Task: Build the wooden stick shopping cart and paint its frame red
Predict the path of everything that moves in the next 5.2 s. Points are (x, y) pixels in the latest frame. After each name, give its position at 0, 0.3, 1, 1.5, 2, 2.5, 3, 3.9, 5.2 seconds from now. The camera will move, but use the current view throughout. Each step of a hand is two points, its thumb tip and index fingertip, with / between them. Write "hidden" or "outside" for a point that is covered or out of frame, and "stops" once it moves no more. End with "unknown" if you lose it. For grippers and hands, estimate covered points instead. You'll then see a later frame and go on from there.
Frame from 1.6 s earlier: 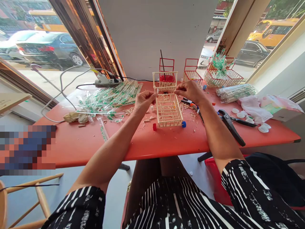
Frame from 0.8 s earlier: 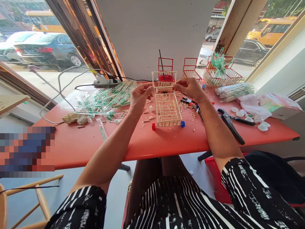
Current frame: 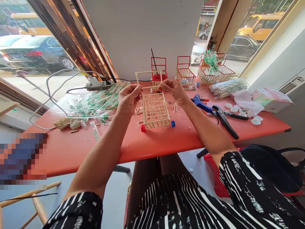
wooden stick shopping cart with red and blue cap wheels: (154, 105) (155, 104) (154, 105) (155, 105) (159, 106) (159, 107) (161, 108) (160, 106) (168, 99)
left hand: (145, 83)/(141, 87) (143, 82)/(139, 86) (141, 78)/(140, 83) (142, 71)/(140, 76) (148, 71)/(146, 76) (148, 71)/(145, 77) (150, 73)/(148, 77) (149, 72)/(145, 75) (153, 105)/(154, 102)
right hand: (158, 83)/(161, 87) (156, 79)/(158, 86) (159, 75)/(161, 85) (163, 71)/(162, 80) (167, 69)/(165, 79) (167, 69)/(165, 78) (164, 71)/(163, 76) (162, 76)/(163, 83) (168, 85)/(170, 87)

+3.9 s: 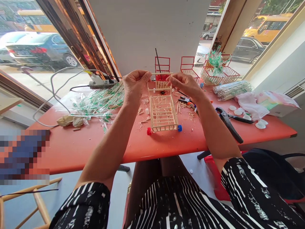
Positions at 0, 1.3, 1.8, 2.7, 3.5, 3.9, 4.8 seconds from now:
wooden stick shopping cart with red and blue cap wheels: (163, 107) (171, 100) (169, 99) (161, 99) (164, 104) (163, 103) (165, 100)
thin black paintbrush: (158, 61) (158, 61) (158, 61) (158, 61) (158, 61) (159, 61) (172, 51)
left hand: (153, 73)/(149, 75) (156, 105)/(157, 102) (155, 105)/(158, 104) (150, 91)/(152, 91) (151, 93)/(152, 94) (149, 93)/(151, 95) (152, 91)/(153, 92)
right hand: (166, 77)/(167, 84) (172, 85)/(174, 87) (169, 83)/(173, 88) (164, 83)/(169, 89) (169, 58)/(171, 61) (159, 62)/(161, 62) (170, 50)/(170, 56)

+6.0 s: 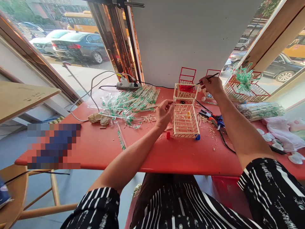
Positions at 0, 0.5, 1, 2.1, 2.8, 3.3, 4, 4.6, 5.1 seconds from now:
thin black paintbrush: (205, 80) (208, 77) (250, 93) (214, 109) (223, 110) (234, 109) (219, 113) (239, 111) (240, 110)
left hand: (173, 104)/(174, 106) (173, 104)/(175, 106) (169, 107)/(174, 107) (170, 109)/(174, 108) stops
right hand: (204, 81)/(199, 83) (206, 75)/(203, 78) (253, 87)/(242, 91) (210, 106)/(200, 107) (219, 106)/(210, 107) (230, 103)/(217, 106) (214, 110)/(205, 111) (233, 105)/(220, 107) (234, 105)/(223, 106)

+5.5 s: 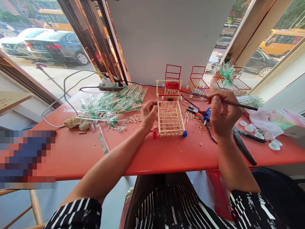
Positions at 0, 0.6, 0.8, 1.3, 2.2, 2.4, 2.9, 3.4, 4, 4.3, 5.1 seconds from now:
thin black paintbrush: (219, 101) (218, 100) (215, 102) (215, 99) (216, 101) (215, 99) (217, 102) (218, 102) (210, 98) (214, 98) (214, 98)
right hand: (216, 97)/(206, 98) (214, 97)/(205, 98) (211, 98)/(202, 99) (213, 98)/(205, 97) (214, 98)/(204, 100) (213, 98)/(205, 98) (214, 100)/(205, 102) (214, 99)/(206, 103) (209, 99)/(201, 98) (213, 97)/(204, 97) (213, 97)/(204, 96)

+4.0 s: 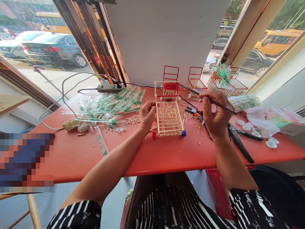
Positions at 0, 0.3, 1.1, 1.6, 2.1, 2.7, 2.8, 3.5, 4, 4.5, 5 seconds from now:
thin black paintbrush: (207, 98) (211, 98) (211, 97) (209, 99) (200, 99) (211, 97) (211, 97) (207, 54) (199, 58) (196, 59) (204, 56)
right hand: (206, 99)/(198, 97) (210, 97)/(201, 97) (210, 96)/(201, 96) (207, 98)/(199, 98) (200, 100)/(193, 96) (210, 96)/(201, 94) (210, 96)/(201, 94) (199, 47)/(191, 61) (188, 52)/(183, 65) (183, 53)/(181, 66) (192, 48)/(190, 63)

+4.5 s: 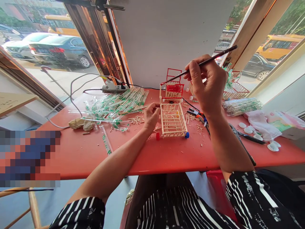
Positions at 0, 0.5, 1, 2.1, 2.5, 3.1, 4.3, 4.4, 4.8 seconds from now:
thin black paintbrush: (200, 64) (208, 61) (219, 56) (214, 60) (213, 61) (213, 64) (216, 63) (218, 61) (204, 65)
right hand: (189, 59)/(186, 70) (197, 54)/(194, 68) (203, 48)/(200, 65) (200, 55)/(194, 69) (199, 60)/(194, 71) (197, 68)/(193, 75) (197, 66)/(194, 74) (200, 66)/(194, 74) (192, 66)/(185, 75)

